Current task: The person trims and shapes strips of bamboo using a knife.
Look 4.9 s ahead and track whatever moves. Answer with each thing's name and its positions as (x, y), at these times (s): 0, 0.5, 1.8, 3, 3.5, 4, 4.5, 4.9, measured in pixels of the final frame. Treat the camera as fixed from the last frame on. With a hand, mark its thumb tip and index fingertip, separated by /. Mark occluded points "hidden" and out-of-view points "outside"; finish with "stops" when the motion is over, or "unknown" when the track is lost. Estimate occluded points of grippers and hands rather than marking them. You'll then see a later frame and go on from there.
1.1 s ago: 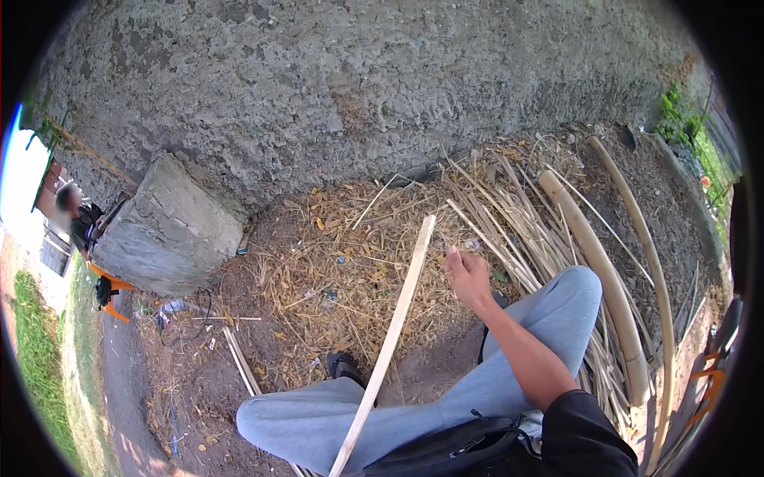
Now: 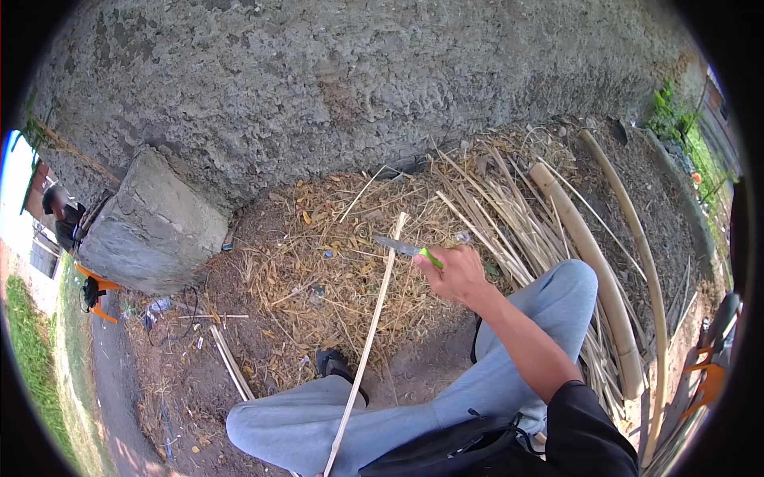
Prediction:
long flat bamboo strip: (365, 352) (363, 356) (381, 351) hidden (383, 363) (386, 358) (380, 351) (351, 346)
knife with green handle: (417, 252) (409, 261) (431, 243) hidden (433, 237) (502, 195) (459, 221) (447, 239)
right hand: (419, 257)/(433, 265) (409, 269)/(426, 275) (430, 252)/(444, 261) unknown

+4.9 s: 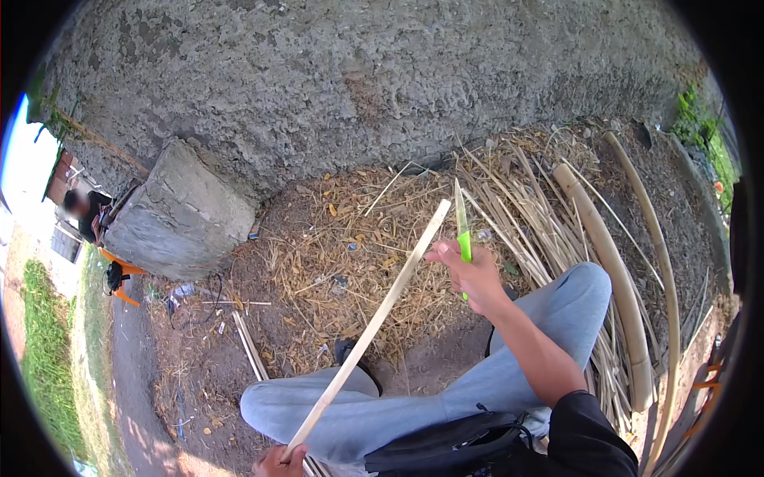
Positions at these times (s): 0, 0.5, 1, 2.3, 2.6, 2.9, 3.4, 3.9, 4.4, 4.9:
long flat bamboo strip: (368, 335) (388, 286) (387, 297) (407, 318) (387, 307) (394, 319) (387, 328) (386, 345) (383, 348) (374, 346)
knife with green handle: (463, 235) (391, 350) (384, 359) (435, 255) (403, 322) (432, 261) (431, 259) (435, 255) (432, 253) (442, 247)
left hand: (296, 449)/(293, 453) (336, 421)/(337, 425) (352, 411)/(364, 415) (356, 432)/(364, 450) (350, 431)/(359, 446) (351, 437)/(359, 451) (342, 444)/(353, 456) (336, 454)/(340, 472) (336, 461)/outside (326, 457)/(330, 474)
right hand: (448, 243)/(436, 247) (395, 357)/(408, 351) (389, 368)/(402, 360) (436, 270)/(447, 275) (410, 326)/(422, 323) (432, 274)/(441, 279) (432, 268)/(442, 270) (436, 259)/(447, 266) (443, 255)/(453, 262) (444, 249)/(448, 267)

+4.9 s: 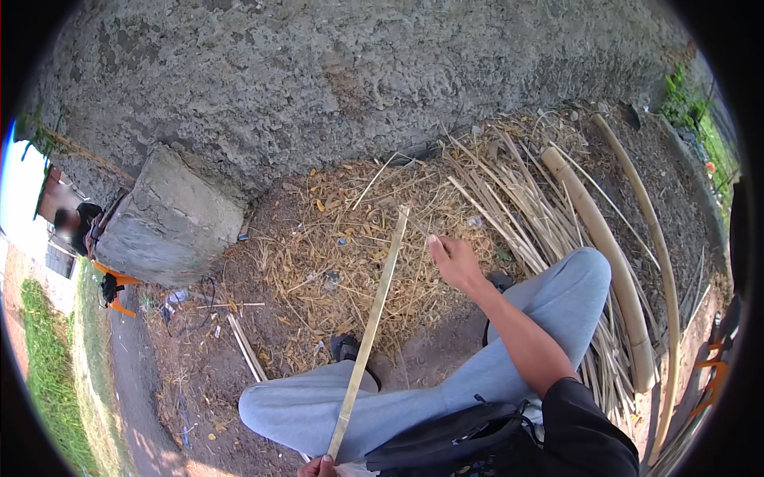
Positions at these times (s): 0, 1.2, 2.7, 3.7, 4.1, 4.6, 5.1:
long flat bamboo strip: (368, 341) (354, 295) (387, 310) (378, 304) stops
knife with green handle: (431, 236) (378, 344) (405, 281) (383, 346) (381, 352) (391, 322) (390, 318)
left hand: (327, 456)/(333, 473) (343, 421)/(356, 435) (357, 413)/(369, 428) (357, 411)/(369, 426) (355, 404)/(371, 420) stops
right hand: (432, 238)/(439, 256) (383, 351)/(394, 348) (404, 295)/(418, 299) (389, 347)/(407, 341) (387, 349)/(403, 344) (390, 334)/(405, 331) (388, 330)/(406, 328)

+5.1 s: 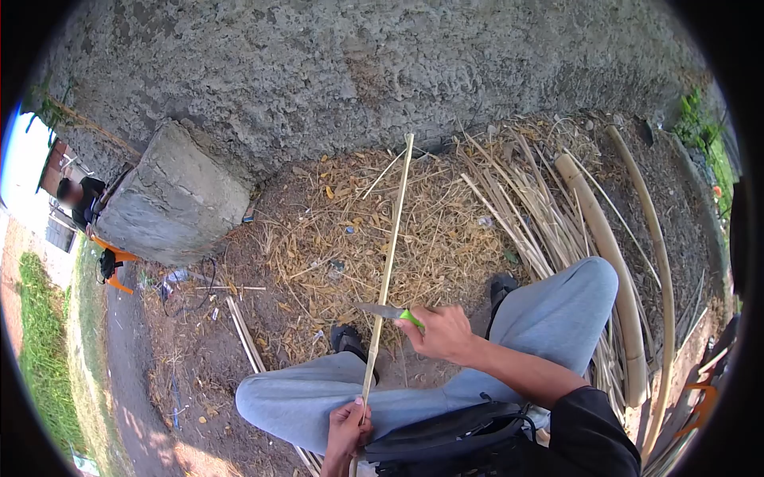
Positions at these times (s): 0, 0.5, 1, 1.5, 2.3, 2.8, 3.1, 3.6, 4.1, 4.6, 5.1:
long flat bamboo strip: (383, 296) (385, 291) (381, 293) (376, 292) (391, 295) (380, 289) (381, 285) (383, 289) (393, 304) (381, 309) (396, 326)
knife with green handle: (401, 314) (388, 341) (393, 327) (393, 324) (417, 274) (389, 347) (403, 296) (388, 338) (419, 274) (412, 297) (450, 235)
left hand: (357, 398)/(369, 416) (357, 401)/(369, 419) (355, 400)/(367, 419) (354, 396)/(365, 415) (356, 407)/(362, 424) (354, 406)/(361, 426) (354, 406)/(361, 426) (354, 414)/(360, 433) (356, 425)/(358, 440) (347, 436)/(351, 450) (344, 452)/(347, 468)
right hand: (399, 326)/(416, 325) (394, 342)/(408, 337) (394, 339)/(414, 331) (392, 337)/(410, 332) (416, 284)/(429, 286) (393, 348)/(413, 341) (400, 313)/(419, 311) (395, 338)/(415, 332) (414, 290)/(431, 293) (420, 288)/(435, 290) (443, 248)/(455, 257)

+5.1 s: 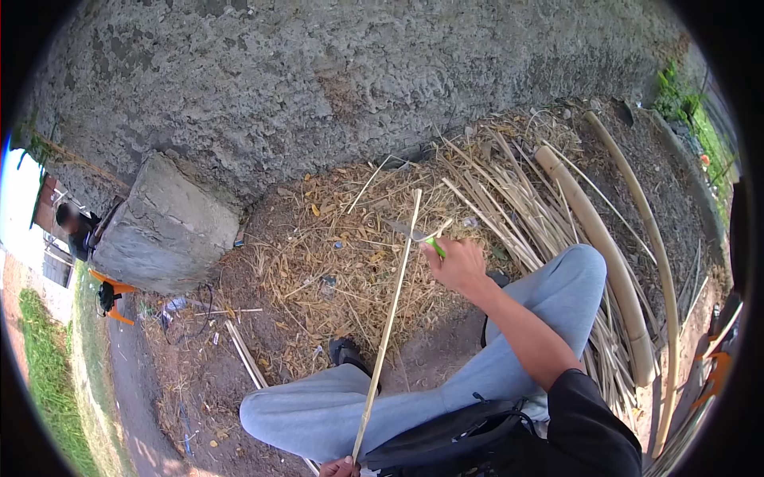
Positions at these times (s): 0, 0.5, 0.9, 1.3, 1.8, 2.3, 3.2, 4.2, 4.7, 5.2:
long flat bamboo strip: (387, 334) (377, 342) (374, 345) (373, 338) (370, 335) (367, 331) (387, 288) (384, 308) (391, 274) (395, 245)
knife with green handle: (429, 240) (409, 285) (402, 304) (418, 240) (432, 227) (446, 214) (429, 277) (456, 238) (490, 223) (520, 209)
right hand: (422, 254)/(436, 261) (415, 277)/(428, 280) (404, 311)/(417, 305) (423, 249)/(437, 250) unknown

